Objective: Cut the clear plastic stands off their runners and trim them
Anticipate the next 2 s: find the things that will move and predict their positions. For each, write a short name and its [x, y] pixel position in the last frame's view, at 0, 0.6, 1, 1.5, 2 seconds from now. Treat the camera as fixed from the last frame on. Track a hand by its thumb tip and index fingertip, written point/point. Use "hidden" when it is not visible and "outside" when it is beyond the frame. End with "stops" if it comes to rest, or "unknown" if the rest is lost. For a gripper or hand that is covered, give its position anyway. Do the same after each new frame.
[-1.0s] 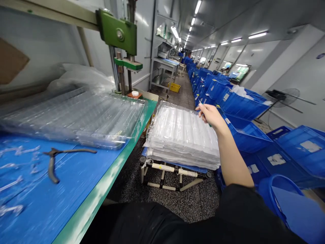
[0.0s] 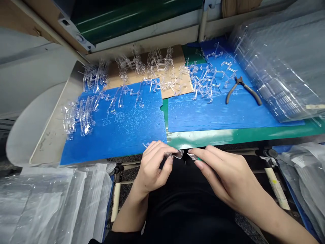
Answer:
green craft knife: [194, 158] [191, 163] [190, 162] [194, 155] [188, 174]
clear plastic stand: [172, 154] [173, 158] [173, 161] [174, 163] [176, 174]
left hand: [171, 156]/[177, 154] [172, 159]/[176, 157] [172, 162]/[176, 160] [172, 165]/[180, 166] [172, 173]/[178, 184]
right hand: [198, 160]/[189, 154] [195, 166]/[186, 157] [194, 166]/[184, 156] [195, 158]/[184, 153] [196, 181]/[180, 165]

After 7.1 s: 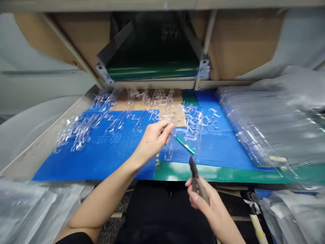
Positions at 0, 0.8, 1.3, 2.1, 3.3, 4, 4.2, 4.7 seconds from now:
dark-handled cutting pliers: hidden [153, 185] [155, 184] [155, 183] [165, 187] [173, 185] [162, 186] [160, 186]
clear plastic stand: [169, 136] [132, 161] [135, 160] [137, 161] [139, 142] stops
clear plastic stand: [199, 136] [168, 152] [171, 152] [172, 154] [181, 150] [157, 150] [148, 156] [144, 161]
clear zigzag plastic runner: [184, 132] [157, 157] [160, 158] [161, 160] [172, 156] [173, 151] [165, 153] [162, 160]
left hand: [175, 124]/[168, 136] [132, 154]/[134, 165] [135, 154]/[136, 165] [137, 155]/[138, 167] [153, 139]/[151, 135] [165, 152]/[154, 154] [153, 160]/[146, 163] [150, 167]/[144, 171]

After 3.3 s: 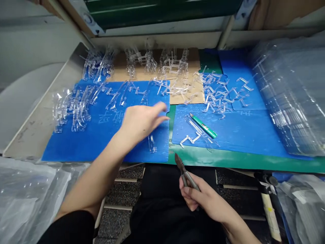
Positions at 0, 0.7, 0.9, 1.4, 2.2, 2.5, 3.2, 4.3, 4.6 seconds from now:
green craft knife: [204, 126] [204, 126] [204, 126] [204, 126] [204, 126] [204, 126] [198, 121] [176, 174] [178, 167]
dark-handled cutting pliers: [185, 175] [195, 173] [182, 174] [179, 173] [190, 175] [217, 150] [252, 115] stops
clear plastic stand: [202, 134] [179, 137] [167, 143] [161, 148] [179, 150] [211, 134] [164, 131] [145, 172] [149, 170]
clear zigzag plastic runner: [190, 140] [199, 137] [186, 138] [182, 146] [198, 150] [232, 125] hidden hidden hidden
left hand: [167, 120]/[164, 113] [191, 139]/[173, 140] [173, 148]/[163, 150] [169, 156]/[161, 159] [187, 157]/[174, 161] [229, 130]/[204, 135] [174, 141]/[175, 132] [149, 169]/[153, 169] [152, 170]/[157, 172]
right hand: [180, 189]/[182, 190] [189, 184]/[187, 185] [178, 185]/[176, 183] [173, 184]/[173, 183] [186, 187]/[184, 187] [212, 158]/[209, 161] [205, 118]/[210, 114] [171, 181]/[163, 170] [177, 171]/[172, 160]

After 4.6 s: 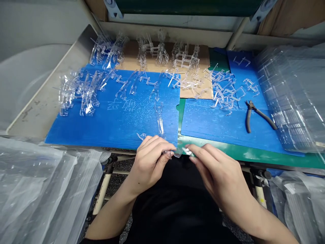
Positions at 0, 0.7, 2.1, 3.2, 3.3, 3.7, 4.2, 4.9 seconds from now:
green craft knife: [191, 154] [198, 161] [197, 172] [202, 157] [202, 158] [217, 165] [228, 166] [198, 174]
clear plastic stand: [169, 152] [179, 161] [185, 168] [183, 170] [182, 169] [162, 151] [190, 152] [179, 171]
left hand: [171, 153]/[175, 155] [179, 162]/[185, 169] [186, 166]/[186, 175] [184, 167]/[184, 179] [183, 166]/[184, 178] [140, 147]/[153, 156] [181, 167]/[179, 141] [185, 174]/[182, 175]
right hand: [194, 155]/[188, 146] [198, 166]/[192, 160] [205, 182]/[193, 163] [204, 163]/[199, 157] [205, 162]/[200, 156] [194, 167]/[197, 156] [203, 160]/[206, 160] [212, 183]/[200, 174]

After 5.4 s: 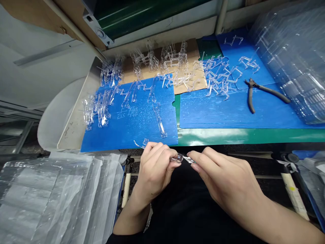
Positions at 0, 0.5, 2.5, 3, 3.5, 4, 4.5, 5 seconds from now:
green craft knife: [191, 161] [226, 151] hidden [235, 157] [203, 160] [203, 166] [205, 164] [204, 156]
clear plastic stand: [159, 121] [159, 121] hidden [183, 144] [179, 158] [178, 160] [178, 160] [182, 165]
left hand: [178, 159]/[177, 162] [206, 179]/[197, 169] unknown
right hand: [195, 163]/[189, 159] [200, 150]/[201, 140] unknown

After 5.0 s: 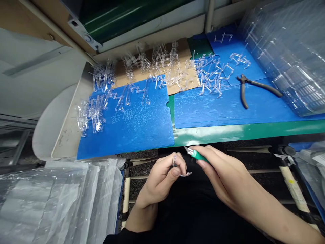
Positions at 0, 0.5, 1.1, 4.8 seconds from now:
green craft knife: [198, 156] [191, 173] [199, 157] [177, 120]
dark-handled cutting pliers: [250, 86] [250, 86] [250, 86] [253, 102]
clear plastic stand: [178, 166] [179, 169] [178, 179] hidden
left hand: [180, 169]/[184, 175] [181, 175]/[183, 179] [179, 180]/[182, 185] unknown
right hand: [202, 161]/[189, 149] [201, 180]/[183, 165] [203, 163]/[189, 154] [251, 102]/[251, 104]

